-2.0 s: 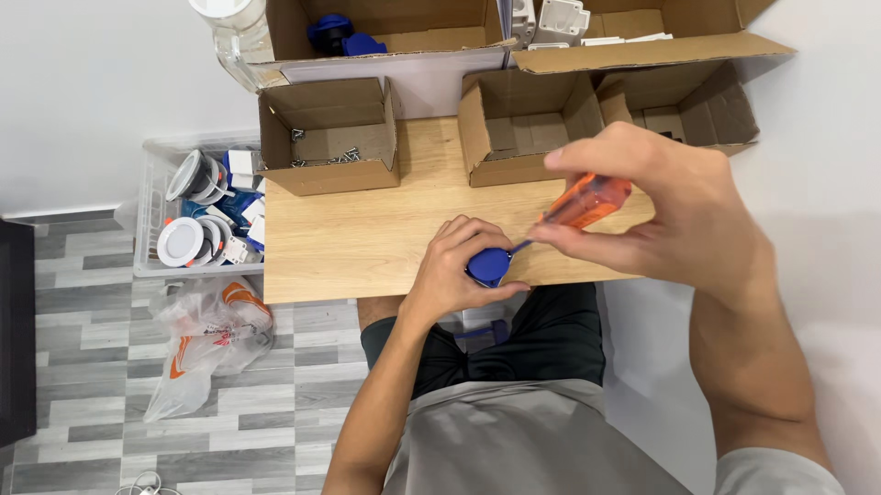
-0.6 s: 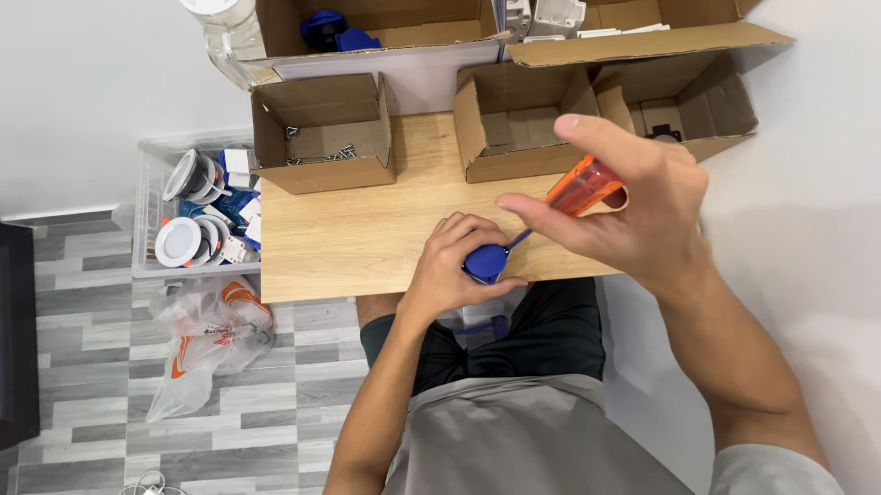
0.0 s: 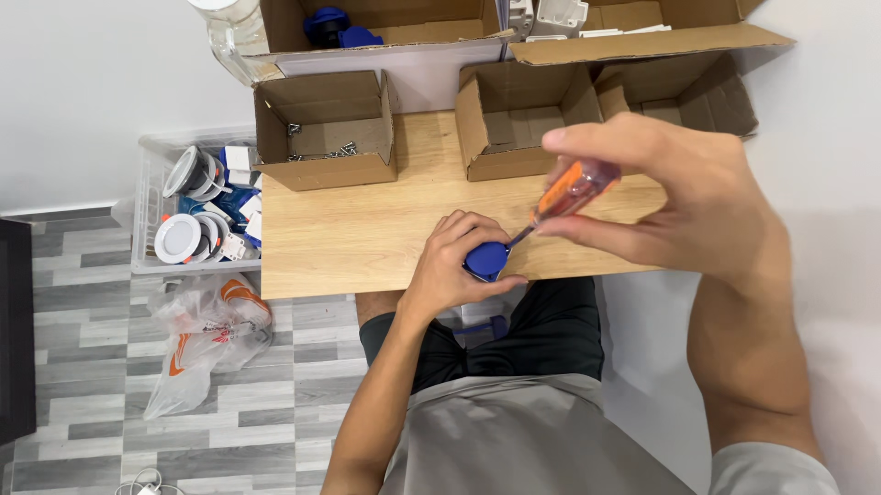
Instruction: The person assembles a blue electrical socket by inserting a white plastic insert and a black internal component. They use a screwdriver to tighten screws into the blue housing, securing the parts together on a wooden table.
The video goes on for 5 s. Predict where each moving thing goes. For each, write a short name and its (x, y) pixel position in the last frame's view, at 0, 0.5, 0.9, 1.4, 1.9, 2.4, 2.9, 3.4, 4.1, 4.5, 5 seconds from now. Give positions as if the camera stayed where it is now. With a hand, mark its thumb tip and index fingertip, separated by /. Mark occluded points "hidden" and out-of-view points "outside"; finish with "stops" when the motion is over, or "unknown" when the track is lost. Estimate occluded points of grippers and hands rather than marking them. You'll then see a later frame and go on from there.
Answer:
orange-handled screwdriver: (562, 198) (556, 210) (565, 224) (561, 206) (566, 226) (574, 206) (571, 209) (573, 207) (561, 218) (556, 199) (560, 196)
left hand: (527, 282)/(510, 241) (527, 280)/(511, 239) (528, 280)/(513, 241) (527, 281)/(511, 241) (529, 282)/(513, 241) (528, 282)/(508, 241) (529, 282)/(513, 241) (527, 283)/(508, 243) (528, 282)/(511, 241) (528, 265)/(500, 239) (513, 247)/(489, 230)
right hand: (533, 219)/(552, 143) (502, 233)/(529, 164) (565, 246)/(552, 179) (498, 225)/(544, 157) (566, 248)/(547, 196) (497, 238)/(558, 151) (567, 236)/(550, 164) (521, 198)/(555, 178) (560, 242)/(555, 175) (517, 215)/(556, 157) (549, 230)/(581, 141)

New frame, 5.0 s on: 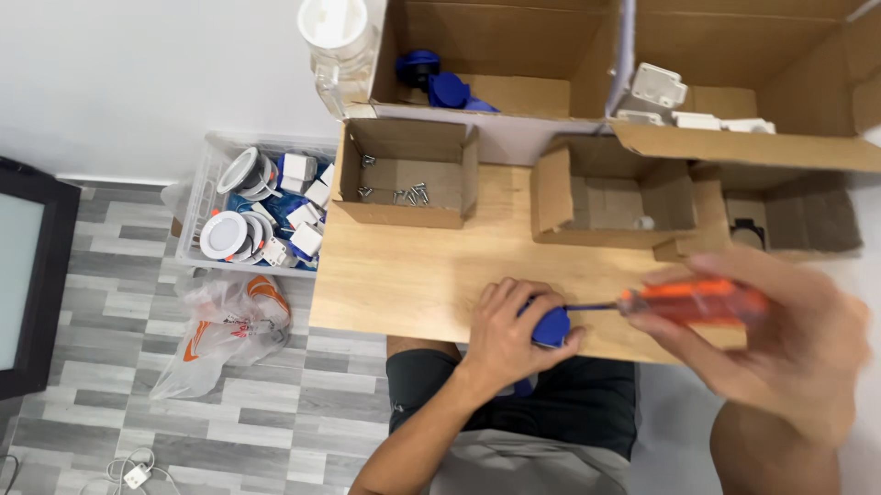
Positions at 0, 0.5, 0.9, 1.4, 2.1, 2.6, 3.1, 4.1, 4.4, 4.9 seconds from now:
orange-handled screwdriver: (666, 302) (641, 235) (534, 210) (527, 215) (649, 301) (684, 360) (679, 387) (785, 426) (793, 382) (755, 330)
blue and white socket: (549, 325) (536, 302) (539, 298) (541, 299) (539, 306) (539, 306) (539, 306) (539, 306) (547, 321) (547, 326)
small silver screw: hidden hidden hidden (424, 170) (471, 227) (513, 310) (514, 335) (579, 379) (603, 356) (621, 341)
left hand: (582, 323)/(560, 303) (572, 314)/(545, 275) (560, 292)/(545, 264) (561, 296)/(551, 265) (492, 299)/(470, 269) (520, 317)/(515, 298) (525, 346)/(522, 336) (536, 355)/(545, 317) (572, 337)/(565, 292) (585, 358)/(584, 305)
right hand: (644, 331)/(706, 255) (677, 264)/(711, 219) (558, 237)/(569, 205) (546, 243)/(565, 219) (689, 329)/(736, 317) (734, 384)/(767, 368) (720, 413)/(755, 397) (824, 450)/outside (803, 396)/outside (736, 336)/(857, 291)

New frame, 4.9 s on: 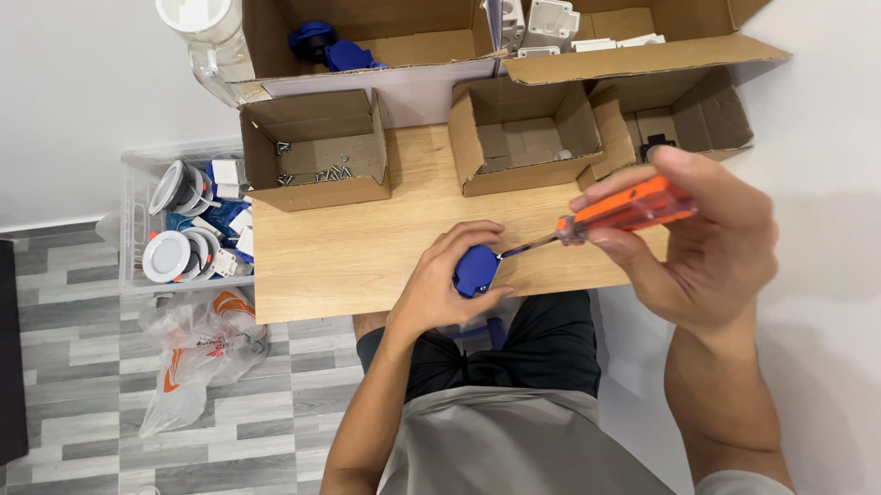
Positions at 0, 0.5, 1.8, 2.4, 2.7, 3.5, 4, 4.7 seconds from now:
orange-handled screwdriver: (606, 219) (574, 205) (574, 215) (565, 213) (562, 208) (560, 214) (569, 215) (561, 216)
right hand: (600, 230)/(666, 159) (561, 224)/(605, 145) (581, 234)/(563, 161) (504, 213)/(565, 157) (575, 226)/(551, 148) (496, 218)/(543, 158) (534, 242)/(546, 166) (568, 237)/(551, 155)

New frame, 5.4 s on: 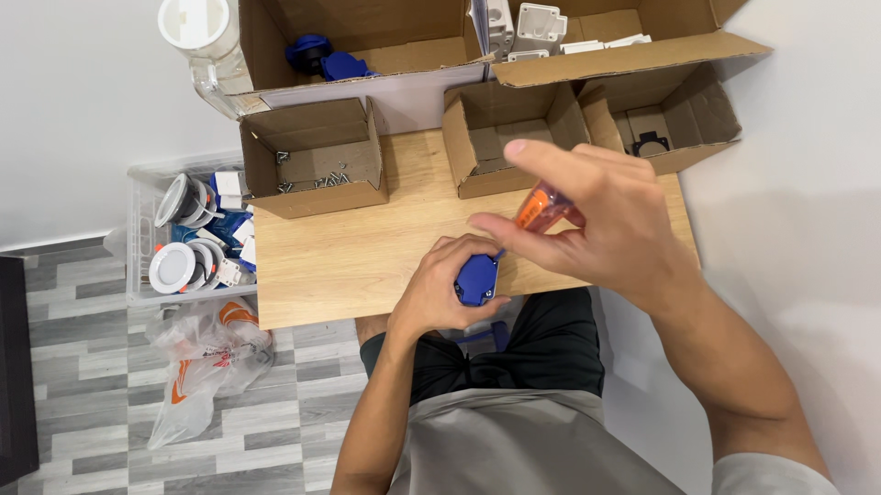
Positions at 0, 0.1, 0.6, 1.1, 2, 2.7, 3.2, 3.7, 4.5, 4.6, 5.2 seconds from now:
orange-handled screwdriver: (538, 212) (531, 212) (541, 212) (533, 226) (531, 213) (530, 225) (537, 247) (531, 231) (532, 221) stops
right hand: (475, 219)/(517, 155) (476, 224)/(508, 158) (516, 244)/(526, 159) (474, 226)/(511, 170) (502, 237)/(508, 163) (507, 235)/(502, 179) (564, 243)/(516, 224) (502, 255)/(509, 189) (485, 243)/(517, 182) stops

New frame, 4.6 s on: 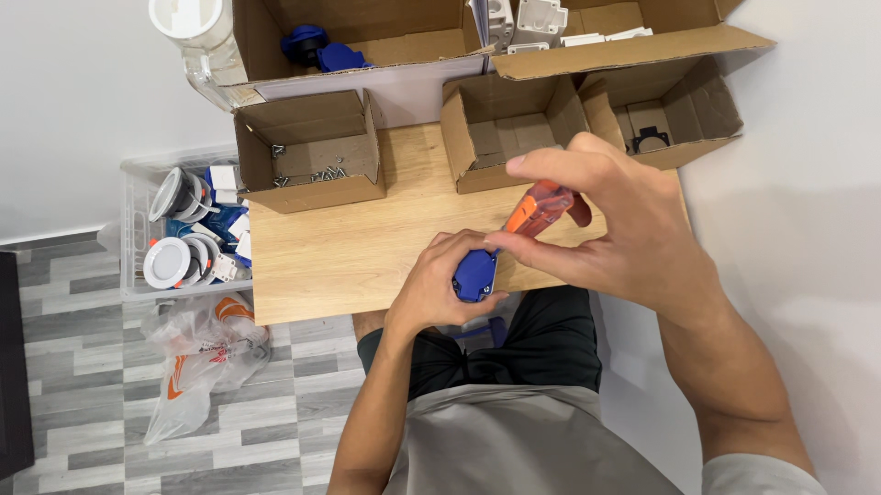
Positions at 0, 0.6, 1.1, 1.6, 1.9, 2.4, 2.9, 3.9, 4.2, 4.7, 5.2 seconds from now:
orange-handled screwdriver: (533, 213) (532, 212) (536, 201) (539, 197) (553, 192) (628, 182) (582, 204) (546, 219) stops
blue and white socket: (474, 275) (473, 275) (476, 276) (475, 276) (475, 277) (475, 277) (476, 277) (454, 254) (454, 247) (464, 261) (483, 243)
left hand: (504, 297)/(493, 248) (503, 298)/(493, 249) (507, 295)/(495, 249) (505, 296)/(494, 250) (505, 297)/(494, 250) (505, 297)/(495, 254) (501, 298)/(498, 254) (459, 244)/(447, 224) (467, 253)/(438, 221) (492, 297)/(452, 238) (498, 268)/(458, 207)
right hand: (486, 234)/(517, 174) (484, 234)/(515, 174) (493, 211)/(528, 153) (493, 211)/(531, 144) (508, 209)/(552, 138) (654, 168)/(705, 134) (621, 199)/(647, 180) (567, 237)/(583, 218) (537, 235)/(548, 219) (479, 265)/(470, 224) (488, 272)/(504, 208)

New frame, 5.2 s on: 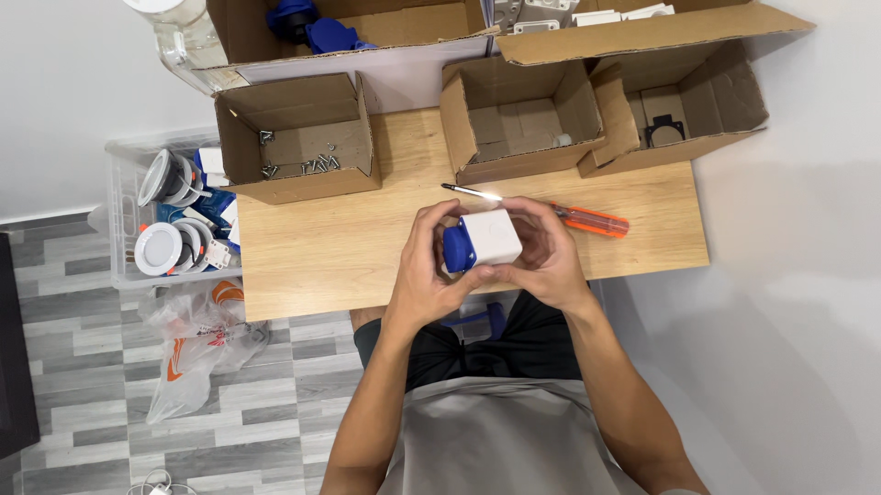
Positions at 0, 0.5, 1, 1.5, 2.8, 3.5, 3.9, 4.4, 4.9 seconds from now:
left hand: (497, 270)/(456, 202) (492, 272)/(465, 211) (489, 270)/(472, 219) (484, 265)/(463, 204) (477, 249)/(461, 210) (483, 255)/(465, 213) (484, 257)/(463, 212) (493, 271)/(467, 217) (491, 270)/(465, 219)
right hand: (487, 270)/(505, 201) (500, 261)/(502, 196) (491, 264)/(509, 190) (483, 278)/(499, 204) (484, 277)/(499, 213) (496, 268)/(503, 212) (504, 257)/(502, 207) (501, 264)/(503, 210) (499, 265)/(502, 212)

